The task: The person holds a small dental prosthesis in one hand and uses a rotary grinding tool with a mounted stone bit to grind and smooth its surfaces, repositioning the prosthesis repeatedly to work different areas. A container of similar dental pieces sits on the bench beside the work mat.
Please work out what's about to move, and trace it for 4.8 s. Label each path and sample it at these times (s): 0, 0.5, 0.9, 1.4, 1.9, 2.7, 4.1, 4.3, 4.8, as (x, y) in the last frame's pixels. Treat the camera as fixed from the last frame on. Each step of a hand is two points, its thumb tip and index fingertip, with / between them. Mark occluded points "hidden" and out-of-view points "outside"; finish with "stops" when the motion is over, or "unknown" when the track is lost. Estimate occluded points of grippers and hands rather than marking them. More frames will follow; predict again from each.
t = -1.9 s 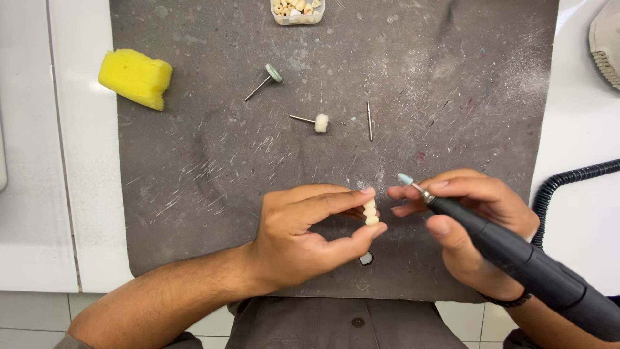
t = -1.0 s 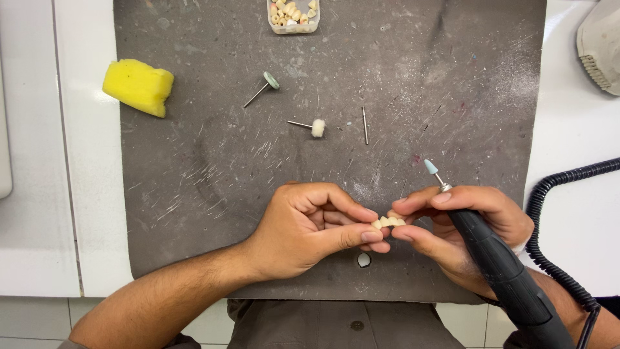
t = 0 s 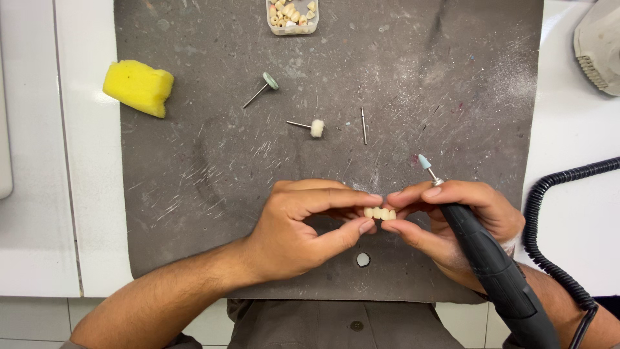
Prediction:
small ivory dental bridge: (380, 213) (379, 184) (370, 155) (366, 152) (355, 34) outside (375, 144) stops
black rotary grinding handpiece: (491, 262) (482, 232) (464, 211) (455, 212) (460, 189) (462, 186) (492, 174) (488, 182) (487, 181)
left hand: (362, 227)/(375, 202) (361, 197)/(364, 182) (354, 165)/(364, 148) (349, 160)/(356, 143) (329, 44)/(341, 22) outside (360, 156)/(366, 147) (363, 158)/(367, 149) (360, 159)/(364, 152)
right hand: (401, 229)/(427, 190) (394, 192)/(416, 155) (382, 161)/(405, 130) (378, 159)/(403, 132) (393, 133)/(406, 111) (399, 131)/(410, 108) (398, 149)/(412, 113) stops

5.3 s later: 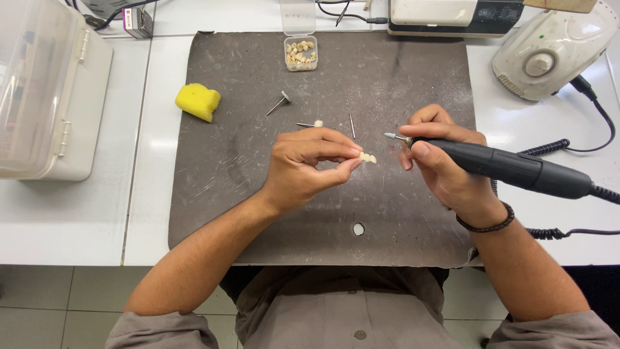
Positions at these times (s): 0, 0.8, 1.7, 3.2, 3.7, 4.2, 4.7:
black rotary grinding handpiece: (499, 166) (477, 161) (476, 166) stops
right hand: (416, 148)/(404, 133) (394, 168)/(401, 160) (395, 168)/(400, 158) (392, 171)/(396, 163) (393, 170)/(397, 164) (392, 167)/(396, 161) (393, 166)/(399, 158)

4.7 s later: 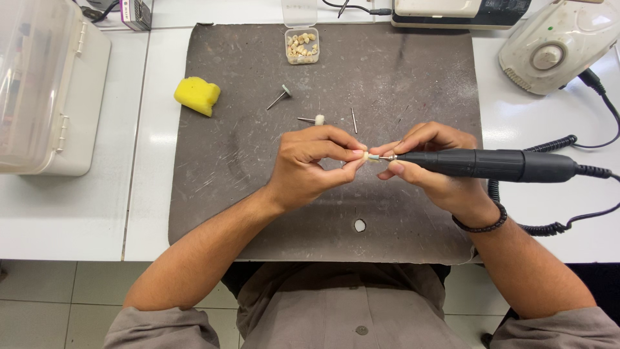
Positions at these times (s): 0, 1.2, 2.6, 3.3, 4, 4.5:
small ivory dental bridge: (367, 155) (377, 146) (375, 155) stops
black rotary grinding handpiece: (481, 164) (459, 181) (463, 189) stops
left hand: (360, 162)/(362, 159) (364, 160)/(373, 146) (362, 160)/(371, 158) (362, 160)/(371, 150) (363, 163)/(372, 153) (365, 173)/(373, 137)
right hand: (396, 161)/(401, 153) (382, 150)/(398, 127) (386, 159)/(408, 134) stops

